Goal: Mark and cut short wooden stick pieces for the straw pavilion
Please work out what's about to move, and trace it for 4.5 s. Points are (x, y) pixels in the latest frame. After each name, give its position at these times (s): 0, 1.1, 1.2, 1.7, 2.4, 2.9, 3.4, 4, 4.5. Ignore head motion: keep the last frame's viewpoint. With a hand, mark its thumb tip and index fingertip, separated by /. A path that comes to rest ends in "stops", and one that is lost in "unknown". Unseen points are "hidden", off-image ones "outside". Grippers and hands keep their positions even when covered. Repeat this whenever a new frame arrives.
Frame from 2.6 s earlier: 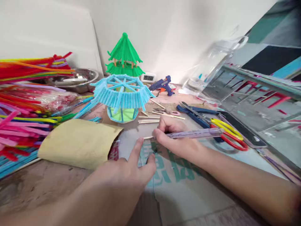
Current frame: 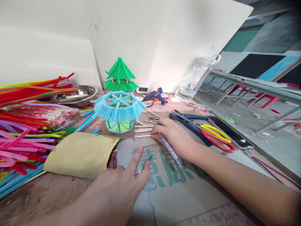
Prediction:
purple pen: (169, 148) (174, 134) (183, 139) (171, 150) (165, 158) (165, 159) stops
short wooden stick: hidden (157, 123) (155, 126) (147, 138) (141, 146) stops
left hand: (121, 195)/(145, 165) (123, 193)/(146, 164) (124, 191)/(146, 165) (127, 187)/(147, 163) (131, 182)/(146, 163) (138, 184)/(146, 164) (137, 189)/(147, 164) (132, 185)/(147, 163) (133, 187)/(144, 165)
right hand: (151, 135)/(152, 138) (167, 125)/(164, 127) (164, 131)/(161, 131) (155, 137)/(153, 139) (147, 144)/(143, 147) (148, 145)/(143, 149) (149, 145)/(144, 149) (149, 146)/(144, 150) (148, 145)/(143, 146)

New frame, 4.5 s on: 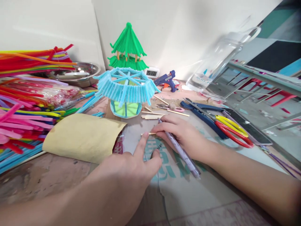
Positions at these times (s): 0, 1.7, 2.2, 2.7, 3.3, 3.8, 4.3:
purple pen: (180, 151) (196, 130) (196, 130) (193, 139) (208, 113) (196, 121) (183, 149)
short wooden stick: (150, 134) hidden (149, 133) (153, 134) (155, 120) stops
short wooden stick: (178, 113) (178, 113) (178, 113) (178, 113) (178, 113) (174, 110) (150, 132)
right hand: (159, 133)/(152, 133) (157, 126)/(167, 133) (158, 126)/(168, 133) (160, 130)/(160, 131) (184, 100)/(180, 106) (185, 116)/(182, 117) (160, 129)/(157, 133)

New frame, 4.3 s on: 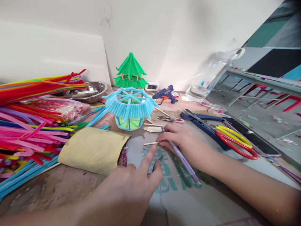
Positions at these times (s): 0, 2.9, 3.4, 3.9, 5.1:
purple pen: (183, 161) outside outside (171, 200) (184, 156)
curled yellow sandpaper sheet: (93, 150) hidden hidden (110, 164) (102, 153)
short wooden stick: (151, 144) (110, 169) (106, 170) (120, 177) (152, 143)
right hand: (160, 141)/(158, 145) (111, 190)/(116, 186) (114, 192)/(121, 185) (124, 171)/(121, 176) (158, 141)/(158, 143)

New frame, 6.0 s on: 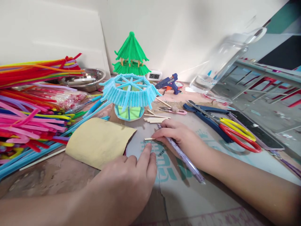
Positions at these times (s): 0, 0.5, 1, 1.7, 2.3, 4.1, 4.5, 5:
purple pen: (182, 155) (180, 155) (180, 156) (181, 155) (207, 141) (197, 133) (199, 133) (186, 145)
short wooden stick: (150, 139) (149, 139) (149, 139) (152, 138) (159, 137) (155, 138) (156, 138) (155, 132)
left hand: (140, 173)/(152, 155) (143, 171)/(152, 154) (142, 172)/(152, 155) (134, 170)/(146, 160) (132, 170)/(147, 158) (132, 173)/(150, 158) (130, 171)/(149, 156) (141, 173)/(153, 154)
right hand: (158, 138)/(152, 141) (158, 138)/(152, 143) (157, 139)/(152, 142) (159, 139)/(153, 142) (166, 127)/(166, 128) (161, 130)/(172, 136) (163, 127)/(169, 133) (165, 130)/(166, 134)

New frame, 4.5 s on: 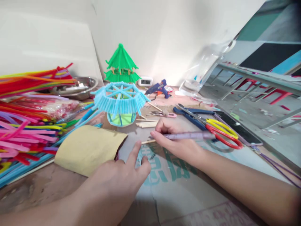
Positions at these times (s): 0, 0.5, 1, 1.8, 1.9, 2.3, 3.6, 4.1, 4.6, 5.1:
purple pen: (184, 136) (176, 147) (173, 114) (180, 111) (184, 130) (171, 154) (170, 157) (171, 157) (170, 157) (173, 154)
short wooden stick: (149, 142) (148, 136) (154, 128) (154, 128) (154, 128) hidden hidden hidden hidden hidden
short wooden stick: (155, 107) (155, 107) (155, 107) (159, 101) (155, 115) (142, 140) (142, 142) (142, 143) (144, 142) (147, 142)
left hand: (124, 177)/(142, 160) (135, 178)/(146, 159) (140, 179)/(146, 159) (139, 178)/(147, 158) (137, 178)/(146, 158) (135, 176)/(145, 158) (136, 175)/(145, 157) (135, 173)/(144, 156) (129, 172)/(141, 159) (124, 175)/(141, 159)
right hand: (153, 132)/(159, 137) (156, 135)/(157, 138) (164, 110)/(161, 111) (165, 107)/(164, 108) (165, 120)/(163, 120) (150, 140)/(147, 140) (151, 141)/(144, 144) (151, 143)/(145, 145) (152, 143)/(145, 145) (153, 138)/(149, 139)

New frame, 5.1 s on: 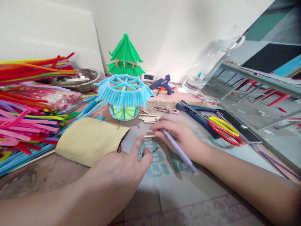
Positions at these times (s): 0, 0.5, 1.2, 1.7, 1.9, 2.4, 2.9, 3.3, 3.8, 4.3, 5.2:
purple pen: (177, 148) (198, 134) (174, 154) (175, 154) (175, 154) (192, 136) (186, 130) (186, 131) (187, 130) (187, 131) (167, 108)
short wooden stick: (150, 136) (152, 136) (141, 137) (142, 137) (142, 137) (151, 136) (150, 136) (149, 136) (149, 136) (148, 136) (157, 136)
left hand: (126, 167)/(143, 152) (135, 166)/(145, 151) (137, 165)/(146, 150) (133, 165)/(146, 149) (134, 166)/(146, 151) (129, 167)/(143, 153) (130, 167)/(143, 153) (129, 168)/(144, 153) (129, 167)/(145, 152) (131, 166)/(144, 152) (122, 168)/(148, 153)
right hand: (157, 132)/(153, 133) (159, 124)/(150, 128) (148, 136)/(142, 138) (148, 136)/(143, 138) (149, 137)/(143, 139) (156, 126)/(150, 131) (152, 129)/(163, 135) (151, 131)/(162, 137) (152, 129)/(163, 135) (152, 130)/(162, 136) (178, 108)/(174, 110)

